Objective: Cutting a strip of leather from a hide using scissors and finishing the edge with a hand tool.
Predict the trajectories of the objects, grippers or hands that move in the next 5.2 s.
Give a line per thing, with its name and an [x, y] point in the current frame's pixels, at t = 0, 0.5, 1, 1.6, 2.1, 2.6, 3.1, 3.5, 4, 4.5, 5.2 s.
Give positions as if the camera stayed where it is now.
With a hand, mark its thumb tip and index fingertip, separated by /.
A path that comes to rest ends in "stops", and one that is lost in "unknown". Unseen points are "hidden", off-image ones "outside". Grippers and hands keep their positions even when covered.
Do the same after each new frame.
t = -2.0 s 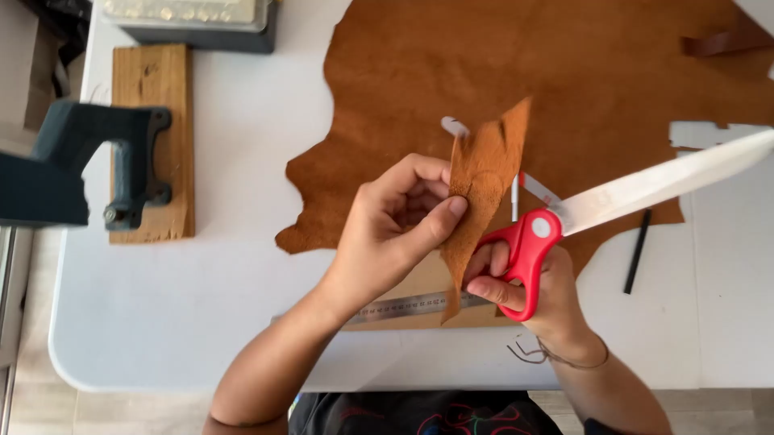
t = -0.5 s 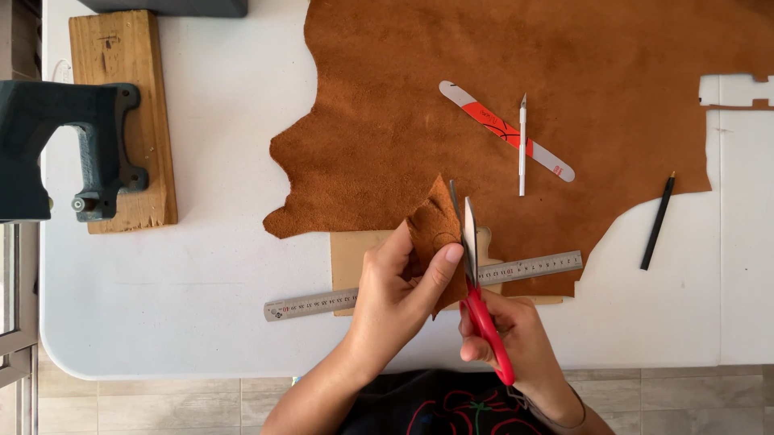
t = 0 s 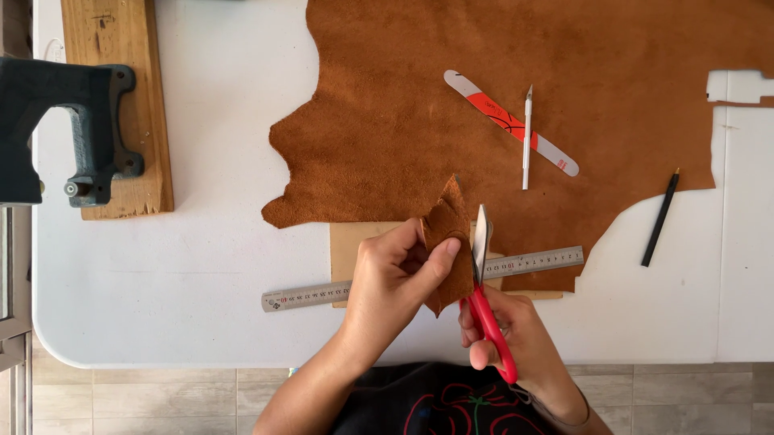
red-handled scissors: [479, 292] [474, 285] [480, 292] [494, 298] [480, 286] [475, 288] [480, 281] [486, 285] [489, 292] [483, 289] [496, 304]
small brown leather strip: [447, 239] [441, 240] [447, 244] [450, 249] [453, 237] [461, 237] [468, 238] [466, 241] [455, 246] [460, 247] [458, 256]
left hand: [455, 245]/[420, 273] [447, 245]/[410, 273] [453, 253]/[407, 276] [455, 258]/[425, 277] [461, 247]/[434, 270] [460, 247]/[446, 265] [477, 253]/[451, 273] [471, 253]/[454, 272] [466, 255]/[453, 269] [471, 255]/[460, 269] [472, 265]/[456, 273]
right hand: [484, 356]/[474, 332] [475, 352]/[480, 335] [492, 357]/[491, 344] [498, 358]/[517, 354] [500, 355]/[483, 340] [492, 362]/[469, 340] [495, 351]/[468, 332] [512, 359]/[485, 340] [511, 368]/[503, 348] [511, 364]/[488, 345] [510, 361]/[512, 358]

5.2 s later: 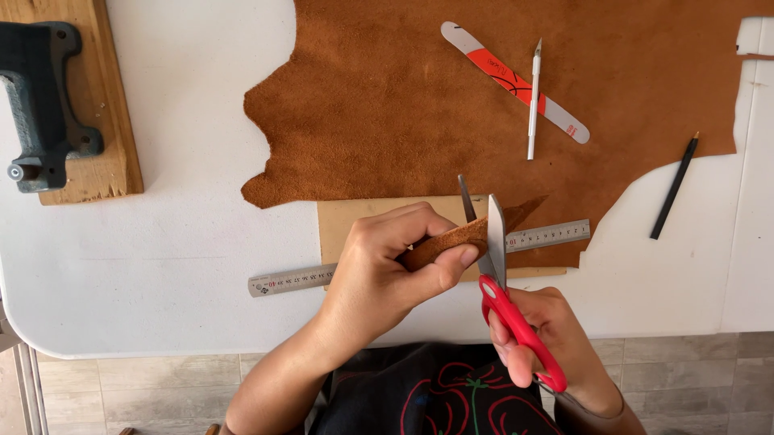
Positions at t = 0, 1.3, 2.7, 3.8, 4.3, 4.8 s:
red-handled scissors: [496, 288] [492, 279] [485, 287] [504, 301] stops
small brown leather strip: [455, 240] [409, 213] [411, 223] [419, 215] [417, 199] [420, 209]
left hand: [471, 251]/[452, 260] [455, 240]/[454, 228] [464, 251]/[446, 214] [468, 261]/[459, 198] [453, 247]/[442, 198] [455, 259]/[442, 171]
right hand: [511, 351]/[512, 343] [507, 349]/[509, 336] [507, 376]/[487, 346] [518, 382]/[520, 359] [532, 389]/[518, 358] [539, 385]/[522, 355]

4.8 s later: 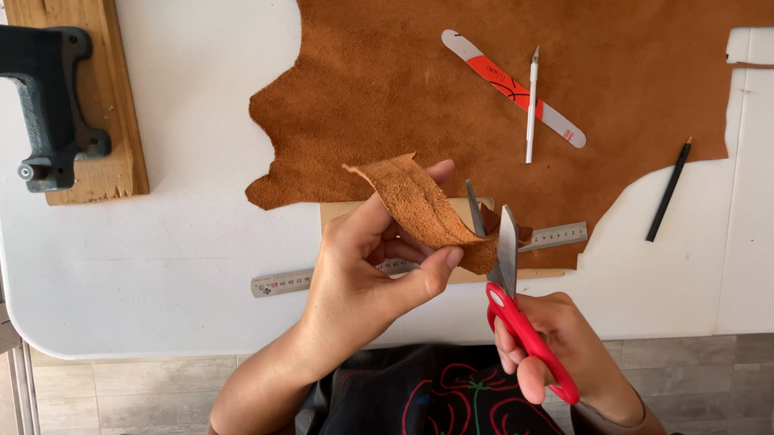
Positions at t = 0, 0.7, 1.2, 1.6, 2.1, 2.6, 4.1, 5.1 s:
red-handled scissors: [503, 297] [512, 308] [515, 311] [514, 311] [511, 312] [516, 310] [510, 306] [511, 304]
small brown leather strip: [422, 208] [425, 206] [426, 204] [428, 202] [435, 200] [430, 200] [442, 209] [439, 205]
left hand: [457, 256]/[443, 172] [455, 259]/[433, 148] [455, 262]/[434, 150] [454, 263]/[436, 151] [460, 256]/[450, 213] [455, 257]/[414, 248] [464, 266]/[458, 212] [470, 256]/[449, 170]
right hand: [538, 379]/[521, 353] [530, 386]/[538, 358] [523, 385]/[542, 360] [518, 380]/[527, 356] [539, 386]/[526, 355] [528, 385]/[536, 356] [512, 381]/[527, 353] [517, 384]/[529, 351]

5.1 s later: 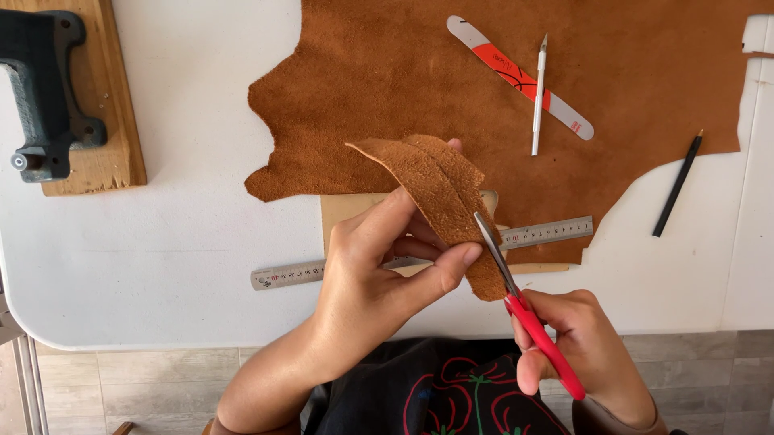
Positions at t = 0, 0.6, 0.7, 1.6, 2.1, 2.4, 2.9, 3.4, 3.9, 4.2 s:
red-handled scissors: [516, 300] [515, 300] [515, 300] [488, 276] [493, 281] [495, 282] [494, 286] [497, 291] [491, 296] [491, 293]
small brown leather strip: [445, 198] [439, 195] [427, 187] [420, 181] [425, 182] [426, 183] [429, 187] [432, 194] [415, 179] [426, 182]
left hand: [477, 251]/[456, 161] [480, 261]/[464, 179] [459, 244]/[454, 177] [444, 224]/[421, 223] [449, 226]/[430, 222] [453, 230]/[440, 213] [464, 246]/[453, 166] [467, 251]/[456, 164] [437, 232]/[425, 180] [449, 239]/[428, 187]
right hand: [523, 381]/[534, 347] [515, 373]/[530, 344] [514, 371]/[536, 348] [489, 341]/[511, 330] [489, 343]/[514, 337] [485, 343]/[516, 336] [501, 355]/[509, 338] [496, 357]/[516, 342] [502, 375]/[509, 345] [504, 371]/[504, 344]

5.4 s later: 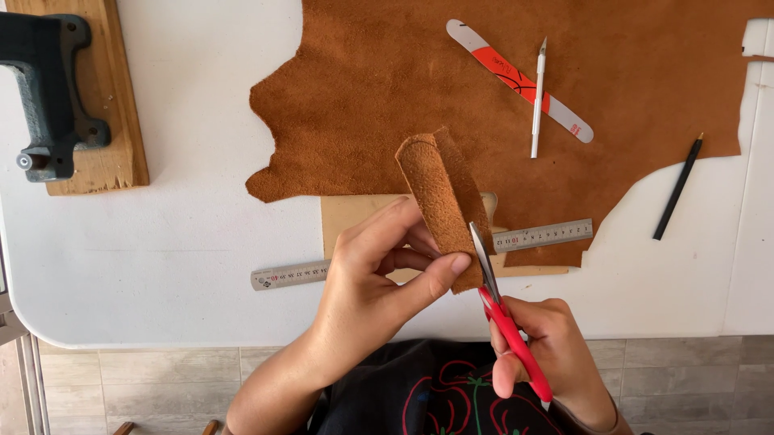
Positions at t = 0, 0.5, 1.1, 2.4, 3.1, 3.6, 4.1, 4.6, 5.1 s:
red-handled scissors: [493, 300] [493, 298] [492, 299] [624, 177] [453, 263] [461, 265] [465, 267] [477, 275] [492, 292]
small brown leather strip: [444, 205] [440, 201] [449, 214] [473, 225] [443, 215] [449, 221] [452, 228] [458, 231] [459, 248]
left hand: [465, 259]/[429, 263] [464, 259]/[455, 238] [470, 266]/[455, 262] [470, 256]/[456, 168] [442, 220]/[424, 239] [448, 227]/[435, 244] [451, 234]/[442, 249] [457, 238]/[442, 254] [460, 255]/[446, 267]
right hand: [501, 381]/[511, 353] [492, 371]/[508, 352] [485, 370]/[502, 349] [487, 218]/[534, 237] [469, 346]/[447, 314] [477, 345]/[461, 317] [480, 347]/[469, 322] [493, 350]/[486, 331] [513, 366]/[507, 346]

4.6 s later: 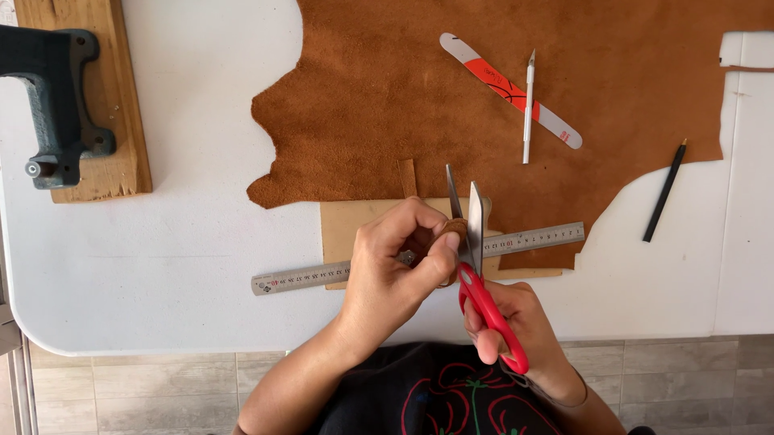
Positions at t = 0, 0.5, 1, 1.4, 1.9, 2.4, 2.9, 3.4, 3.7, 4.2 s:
red-handled scissors: [472, 275] [487, 291] [500, 293] [501, 290] [482, 283] [482, 289] [482, 290] [490, 298] [493, 303] [500, 308]
small brown leather strip: [452, 231] [454, 247] [448, 250] [428, 239] [409, 216] [411, 238] [407, 245] [410, 238] [411, 234] [408, 219]
left hand: [452, 237]/[438, 253] [454, 254]/[441, 266] [456, 258]/[451, 263] [446, 230]/[433, 227] [432, 238]/[438, 242] [468, 248]/[462, 248] [466, 254]/[455, 263] [466, 259]/[452, 268] [464, 266]/[457, 263] [462, 269]/[453, 245]
right hand: [488, 346]/[482, 331] [508, 362]/[503, 345] [516, 364]/[521, 349] [506, 347]/[519, 349] [487, 347]/[492, 348] [506, 371]/[486, 344] [507, 372]/[479, 343] [515, 369]/[505, 352] [516, 379]/[508, 356] [518, 382]/[523, 360]

